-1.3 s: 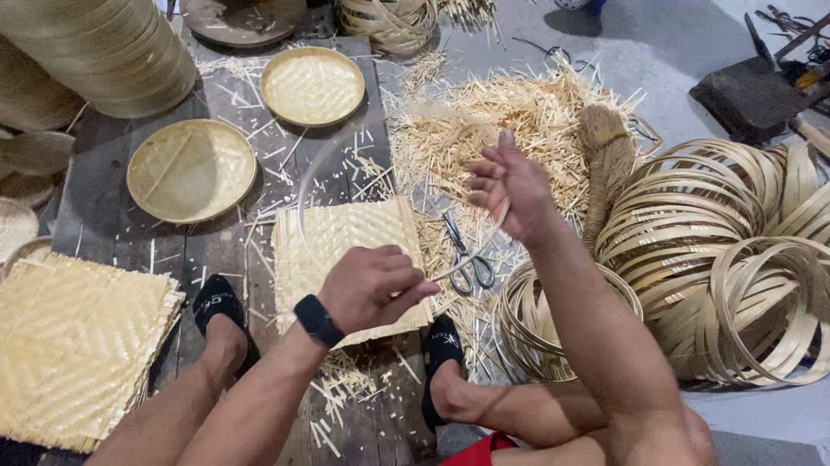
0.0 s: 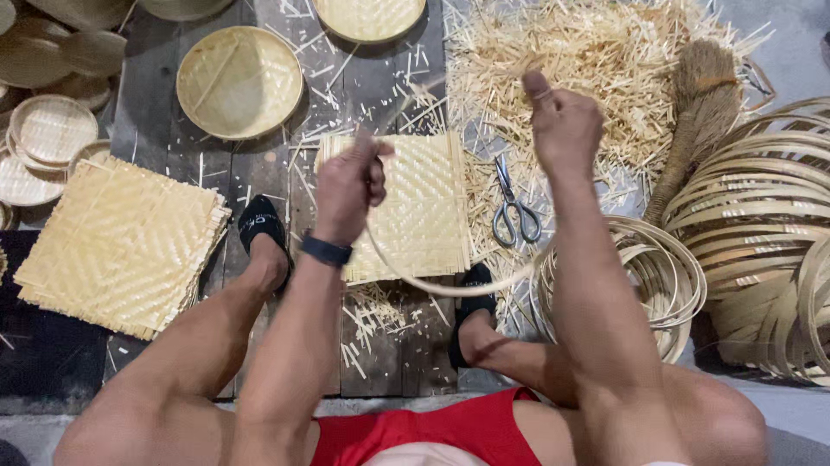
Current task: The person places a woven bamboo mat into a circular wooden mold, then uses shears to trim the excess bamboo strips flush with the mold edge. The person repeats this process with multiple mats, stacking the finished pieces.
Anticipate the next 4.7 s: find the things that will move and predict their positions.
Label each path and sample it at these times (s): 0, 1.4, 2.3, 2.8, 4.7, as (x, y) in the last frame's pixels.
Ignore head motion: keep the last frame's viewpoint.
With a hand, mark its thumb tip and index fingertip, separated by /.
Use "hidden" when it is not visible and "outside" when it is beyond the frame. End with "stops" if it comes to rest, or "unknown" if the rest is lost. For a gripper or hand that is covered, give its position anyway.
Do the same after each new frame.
thin bamboo hoop: (460, 184) (447, 201) (402, 180) (399, 209) (409, 211)
woven bamboo mat: (402, 207) (402, 207) (402, 207) (402, 207) (405, 182)
left hand: (359, 135)/(388, 159) (364, 141)/(388, 140) (303, 180)/(312, 169) (332, 214)/(323, 210) unknown
right hand: (552, 73)/(559, 127) (488, 121)/(525, 83) (486, 183)/(490, 177) (469, 203)/(472, 194) (392, 271)/(382, 228)

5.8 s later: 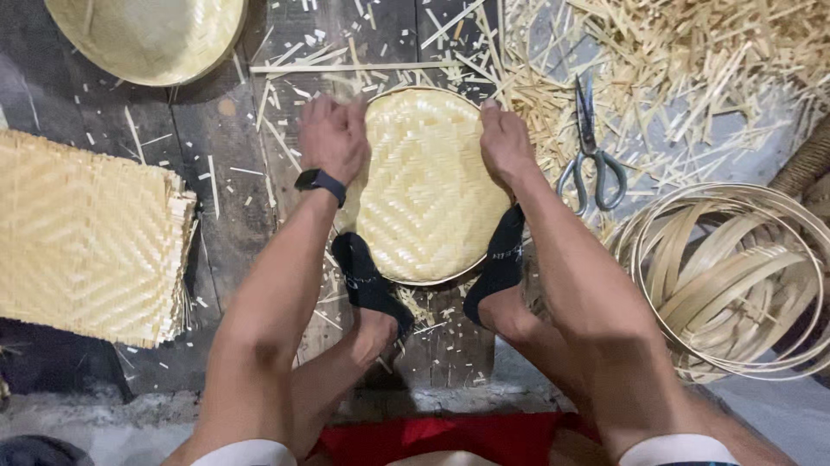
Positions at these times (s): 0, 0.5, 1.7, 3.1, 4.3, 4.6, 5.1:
thin bamboo hoop: (427, 185) (424, 183) (406, 180) hidden hidden hidden hidden
woven bamboo mat: (427, 185) (424, 184) (409, 185) (398, 121) (425, 104) (433, 103) (425, 106)
round wooden mold: hidden hidden hidden (431, 194) (428, 193) (429, 192) (413, 187)
metal shears: (589, 153) (589, 153) (589, 153) (589, 153) (520, 162) (510, 148) (524, 158)
left hand: (369, 75)/(356, 103) (346, 121)/(346, 128) (308, 148)/(339, 149) (408, 205)/(373, 158) (472, 225)/(467, 152) (468, 226)/(468, 152) (439, 234)/(466, 180)
right hand: (485, 95)/(485, 126) (412, 250)/(414, 203) (498, 136)/(466, 143) (450, 189)/(466, 143) (531, 193)/(549, 183) (541, 168)/(550, 153) (536, 175)/(547, 164)

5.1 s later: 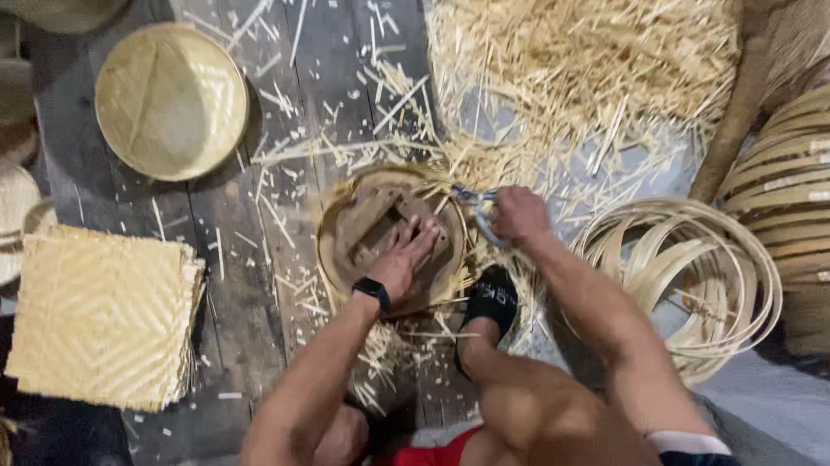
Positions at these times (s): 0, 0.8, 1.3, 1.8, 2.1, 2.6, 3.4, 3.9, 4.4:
woven bamboo mat: (389, 170) (373, 174) (384, 175) (369, 177) (367, 178) (373, 175) (386, 174) stops
metal shears: (482, 203) (462, 199) (470, 200) (476, 205) (453, 197) (470, 206) (460, 205) (451, 199) (458, 202)
left hand: (420, 279)/(435, 227) (450, 266)/(409, 225) (428, 300)/(413, 243) (427, 286)/(395, 230) (442, 249)/(383, 212) (432, 274)/(401, 215) (403, 303)/(419, 237) (439, 253)/(390, 222) (424, 292)/(405, 236)
right hand: (496, 217)/(504, 206) (489, 217)/(506, 206) (486, 214)/(503, 203) (490, 218)/(504, 207) (474, 217)/(490, 198) (488, 224)/(497, 210) (475, 221)/(490, 203) (475, 212)/(485, 202) (485, 215)/(500, 210)

